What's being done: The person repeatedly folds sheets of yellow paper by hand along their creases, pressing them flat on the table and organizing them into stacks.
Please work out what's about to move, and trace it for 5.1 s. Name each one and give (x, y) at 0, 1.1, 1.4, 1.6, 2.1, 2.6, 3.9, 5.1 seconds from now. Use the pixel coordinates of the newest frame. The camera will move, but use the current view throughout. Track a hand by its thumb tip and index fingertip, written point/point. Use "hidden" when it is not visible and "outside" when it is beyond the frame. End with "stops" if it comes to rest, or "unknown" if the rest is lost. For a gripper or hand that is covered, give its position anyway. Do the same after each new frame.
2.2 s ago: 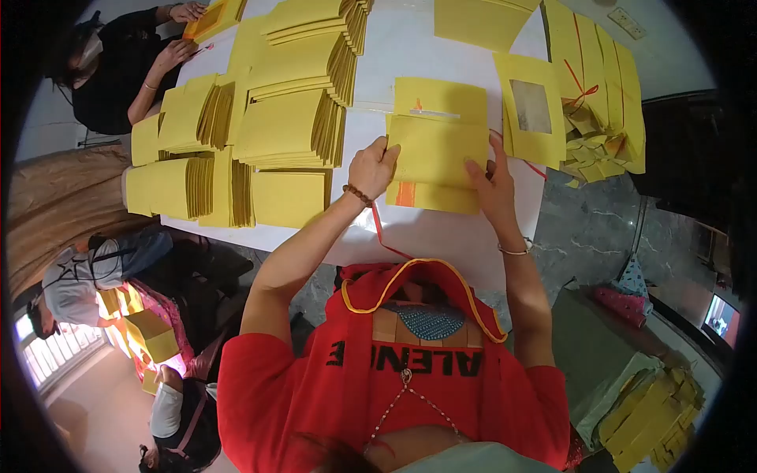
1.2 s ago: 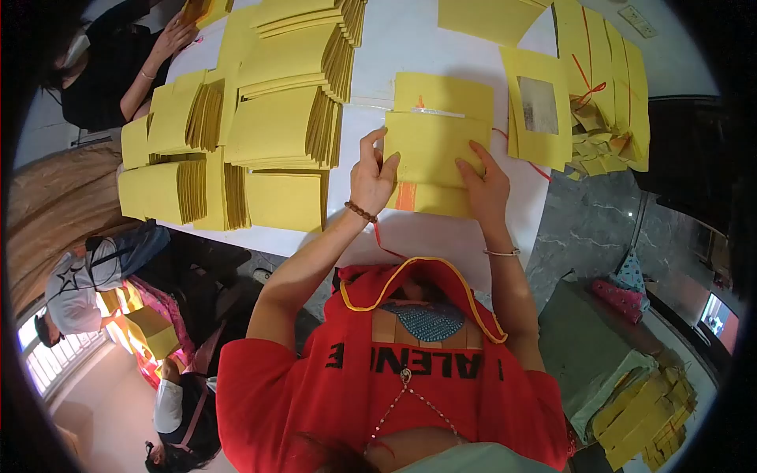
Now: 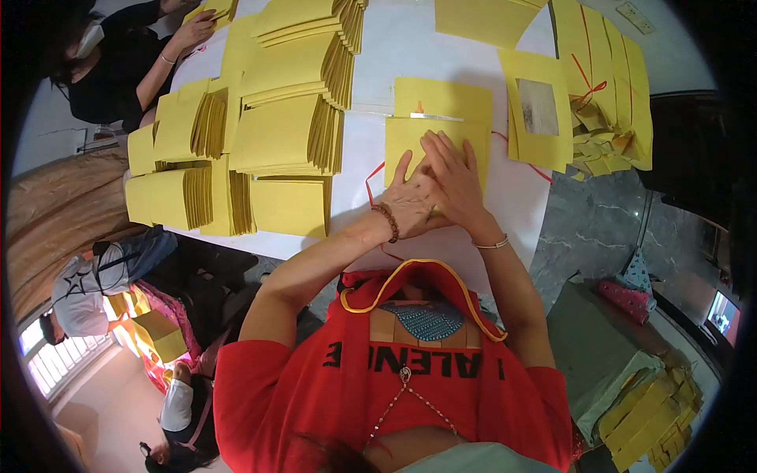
yellow paper with silver foil patch: (435, 156) (439, 165) (440, 169) (440, 165) (433, 163) (437, 163) (288, 210) (289, 211)
yellow paper with silver foil patch: (442, 101) (442, 101) (442, 101) (442, 101) (442, 101) (442, 101) (442, 101) (440, 151)
left hand: (449, 219)/(453, 176) (424, 179)/(415, 133) (425, 188)/(416, 135) (425, 188)/(415, 134) (392, 164)/(387, 150) (392, 161)/(387, 159) (306, 231)/(291, 212) (393, 214)/(397, 202)
right hand: (425, 175)/(426, 141) (437, 173)/(465, 130) (434, 178)/(463, 129) (437, 181)/(459, 130) (435, 188)/(460, 132) (464, 178)/(504, 134) (470, 196)/(471, 176) (462, 205)/(458, 192)

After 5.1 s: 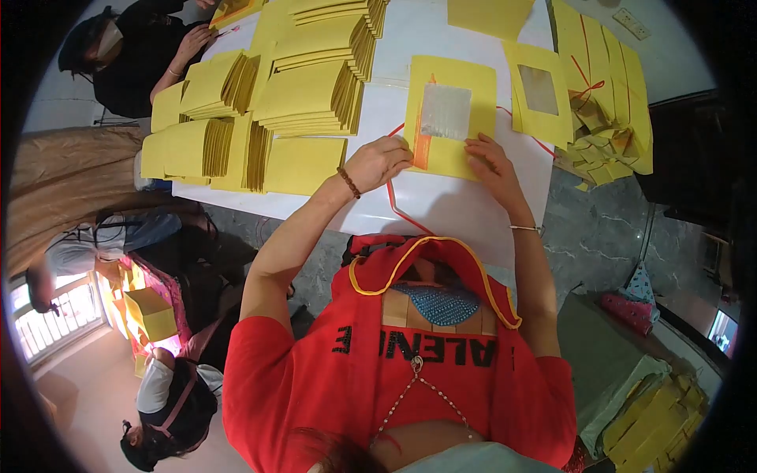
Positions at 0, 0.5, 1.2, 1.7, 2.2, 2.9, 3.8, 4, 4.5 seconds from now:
yellow paper with silver foil patch: (451, 117) (451, 115) (450, 113) (450, 114) (450, 116) (453, 127) (450, 139) stops
left hand: (406, 166)/(410, 155) (406, 153)/(407, 150) (404, 149)/(401, 151) (404, 151)/(404, 152) (406, 151)/(406, 151) (396, 137)/(418, 124) (407, 133)/(405, 135) (407, 131)/(402, 118) (414, 138)/(406, 115)
right hand: (472, 162)/(468, 150) (469, 173)/(467, 152) (472, 166)/(474, 136) (471, 165)/(476, 133) (477, 164)/(471, 142) (497, 148)/(487, 134) (480, 151)/(486, 132) (478, 144)/(484, 129) (482, 138)/(488, 125)

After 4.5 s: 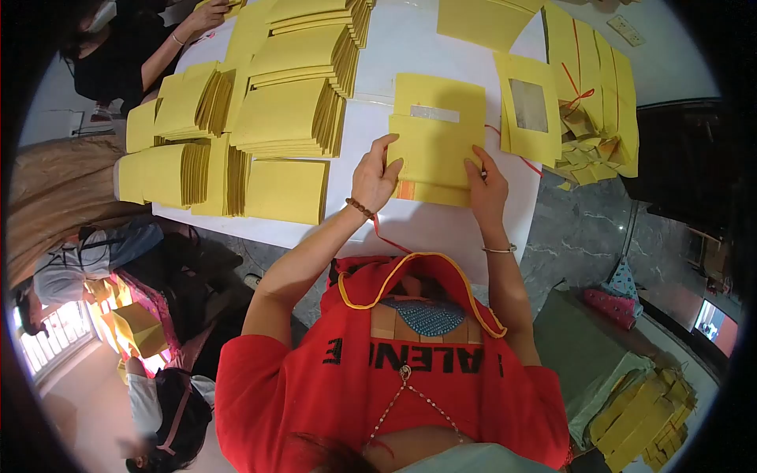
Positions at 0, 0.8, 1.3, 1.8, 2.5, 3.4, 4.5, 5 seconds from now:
yellow paper with silver foil patch: (434, 160) (434, 159) (434, 158) (435, 160) (434, 157) (435, 157) (284, 193) (289, 191)
left hand: (399, 163)/(390, 138) (402, 163)/(400, 147) (438, 196)/(451, 166) (437, 205)/(444, 171) (421, 178)/(421, 139) (424, 183)/(435, 157) (275, 214)/(287, 191) (296, 221)/(294, 193)
right hand: (470, 164)/(476, 148) (467, 160)/(473, 148) (468, 159)/(472, 147) (435, 173)/(444, 144) (425, 173)/(434, 144) (436, 169)/(459, 129) (471, 179)/(470, 162) (469, 181)/(470, 165)

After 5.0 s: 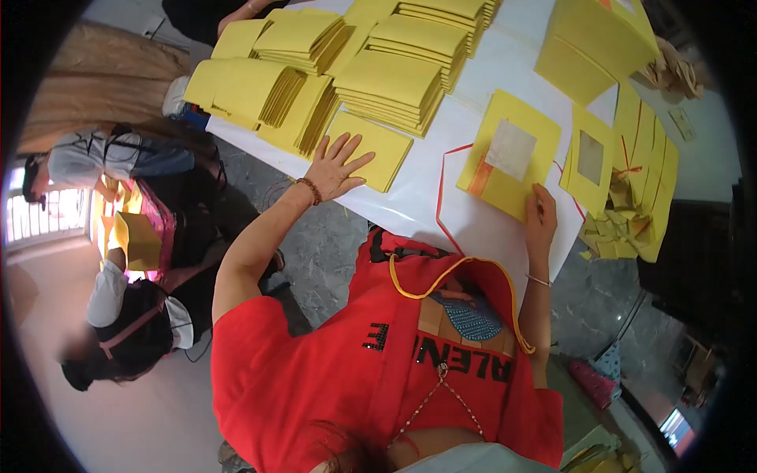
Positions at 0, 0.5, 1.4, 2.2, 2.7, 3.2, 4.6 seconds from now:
yellow paper with silver foil patch: (510, 154) (510, 154) (510, 155) (511, 153) (510, 155) (507, 160) (502, 175)
left hand: (362, 181)/(372, 154) (370, 175)/(377, 150) (474, 179)/(472, 174) (472, 172)/(468, 170) (477, 160)/(469, 162) (469, 163)/(492, 145) (484, 149)/(477, 135)
right hand: (531, 201)/(535, 188) (533, 200)/(538, 187) (535, 198)/(532, 189) (543, 201)/(532, 190) (530, 202)/(534, 187) (528, 196)/(537, 179) (533, 186)/(542, 173)

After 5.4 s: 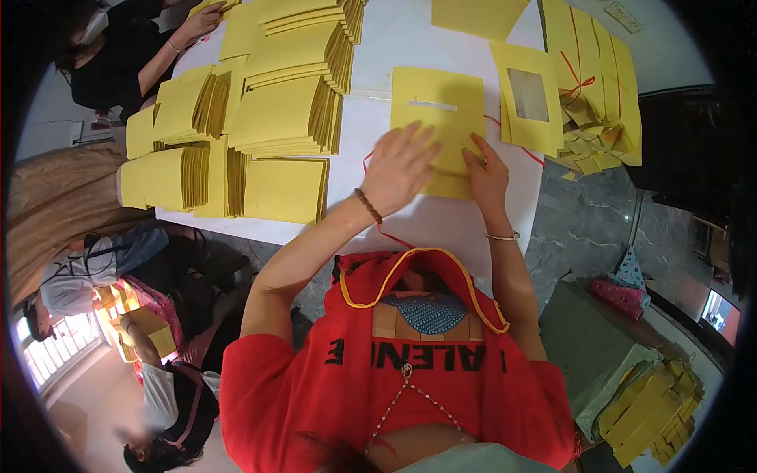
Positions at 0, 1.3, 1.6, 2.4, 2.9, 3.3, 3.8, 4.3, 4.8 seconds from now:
yellow paper with silver foil patch: (435, 151) (432, 148) (432, 149) (439, 148) (306, 207) (287, 188) (290, 188) (287, 191) (283, 191)
left hand: (430, 174)/(439, 144) (413, 156)/(419, 123) (410, 161)/(413, 130) (429, 168)/(439, 139) (283, 222)/(291, 198) (276, 213)/(284, 189) (298, 222)/(288, 191) (296, 225)/(286, 190) (382, 204)/(387, 185)
right hand: (467, 154)/(473, 138) (428, 157)/(434, 126) (424, 164)/(433, 130) (454, 162)/(465, 129) (443, 156)/(441, 131) (393, 191)/(388, 174) (391, 202)/(383, 185) (452, 186)/(450, 167) (465, 181)/(463, 164)

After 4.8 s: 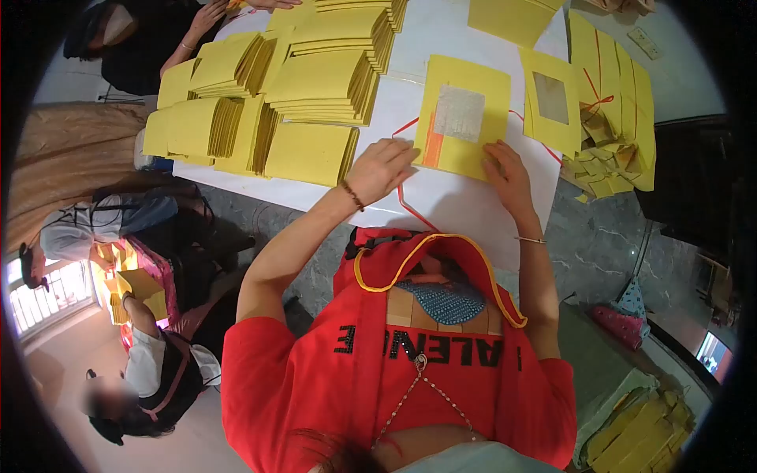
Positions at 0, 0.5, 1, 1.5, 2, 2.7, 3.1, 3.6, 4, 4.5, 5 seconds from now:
yellow paper with silver foil patch: (462, 118) (460, 119) (461, 114) (460, 116) (459, 117) (459, 117) (460, 124) (461, 130) (456, 152) (460, 153) (459, 145)
left hand: (408, 171)/(416, 152) (417, 154)/(418, 149) (416, 137)/(414, 140) (431, 158)/(441, 146) (429, 165)/(433, 155) (429, 152)/(433, 140) (418, 148)/(439, 113) (413, 148)/(441, 127) (417, 154)/(437, 145) (428, 131)/(428, 129) (428, 120)/(423, 118)
right hand: (488, 164)/(488, 148) (500, 154)/(493, 147) (488, 168)/(490, 152) (496, 173)/(489, 153) (492, 165)/(493, 148) (482, 157)/(499, 130) (488, 158)/(493, 136) (494, 160)/(496, 143) (482, 185)/(486, 170) (486, 160)/(487, 149) (487, 138)/(497, 124)

